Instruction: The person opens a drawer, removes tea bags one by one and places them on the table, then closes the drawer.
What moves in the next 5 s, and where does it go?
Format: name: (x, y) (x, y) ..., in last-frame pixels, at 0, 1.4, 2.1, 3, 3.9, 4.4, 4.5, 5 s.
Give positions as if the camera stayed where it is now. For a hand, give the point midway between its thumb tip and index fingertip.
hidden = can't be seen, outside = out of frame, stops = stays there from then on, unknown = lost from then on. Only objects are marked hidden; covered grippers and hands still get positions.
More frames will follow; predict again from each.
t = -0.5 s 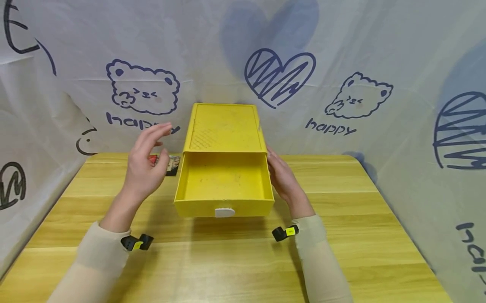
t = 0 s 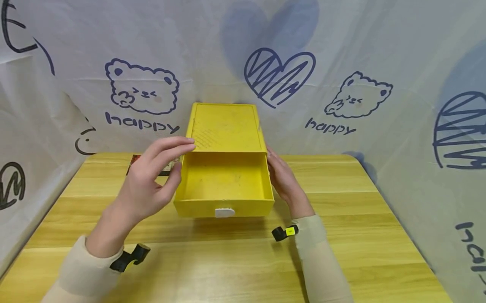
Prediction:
yellow drawer with white handle: (225, 186) (225, 186) (224, 184) (224, 183) (224, 176) (224, 170) (224, 169) (224, 165)
left hand: (188, 155) (233, 220) (231, 215) (231, 210) (229, 196) (232, 187) (233, 185) (232, 176)

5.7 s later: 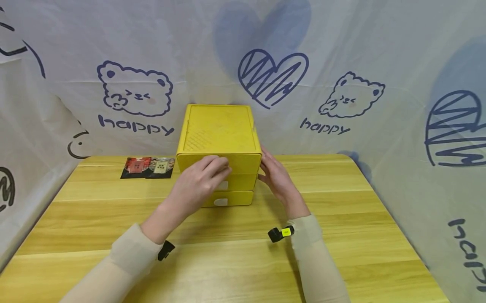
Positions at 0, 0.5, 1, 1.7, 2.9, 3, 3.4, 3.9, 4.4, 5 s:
yellow drawer with white handle: (222, 183) (222, 183) (222, 183) (222, 183) (219, 184) (219, 185) (219, 186) (220, 190) (220, 195) (220, 200)
left hand: (227, 170) (227, 169) (226, 178) (225, 185) (223, 185) (222, 186) (221, 190) (224, 196) (224, 206) (224, 217)

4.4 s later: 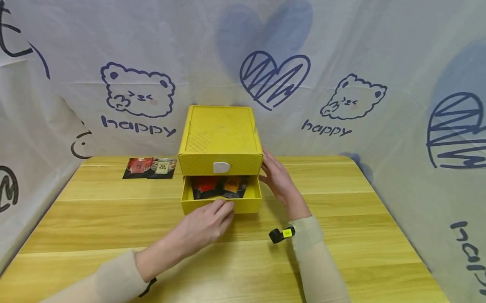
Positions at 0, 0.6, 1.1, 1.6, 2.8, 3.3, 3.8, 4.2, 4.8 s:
yellow drawer with white handle: (222, 195) (221, 200) (222, 205) (222, 209) stops
red and black tea bag: (206, 188) (206, 188) (206, 188) (206, 188) (206, 188) (206, 188) (210, 205) stops
left hand: (225, 206) (226, 218) (226, 228) (228, 238) (224, 206) (216, 199) (215, 207) (213, 210) (209, 206)

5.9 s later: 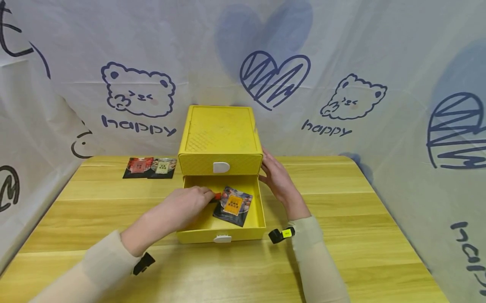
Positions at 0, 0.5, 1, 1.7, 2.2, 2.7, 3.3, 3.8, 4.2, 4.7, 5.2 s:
red and black tea bag: (211, 199) (210, 197) (204, 192) (171, 177) (151, 172) (143, 173) (139, 177) (135, 182) (135, 183) (134, 187) (133, 189)
left hand: (207, 199) (211, 195) (204, 190) (177, 172) (156, 169) (146, 172) (139, 177) (136, 181) (134, 183) (135, 187) (139, 191)

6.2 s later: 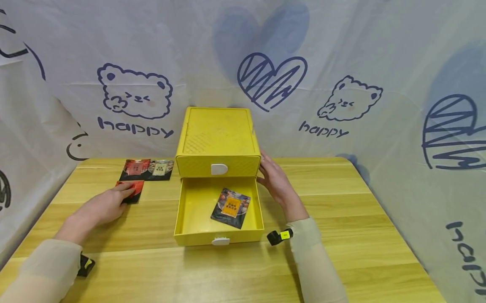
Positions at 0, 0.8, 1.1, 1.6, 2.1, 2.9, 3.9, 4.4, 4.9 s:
left hand: (137, 194) (138, 187) (142, 180) (156, 177) (182, 186) (216, 204) (231, 215) stops

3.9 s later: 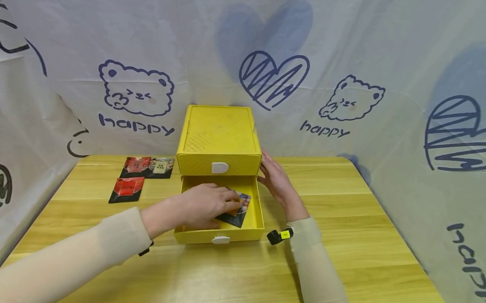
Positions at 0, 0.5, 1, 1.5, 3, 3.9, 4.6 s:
orange and black tea bag: (232, 207) (233, 208) (234, 209) (234, 207) (228, 200) (208, 185) (162, 157)
left hand: (232, 214) (232, 212) (231, 212) (232, 210) (224, 197) (201, 184) (160, 157)

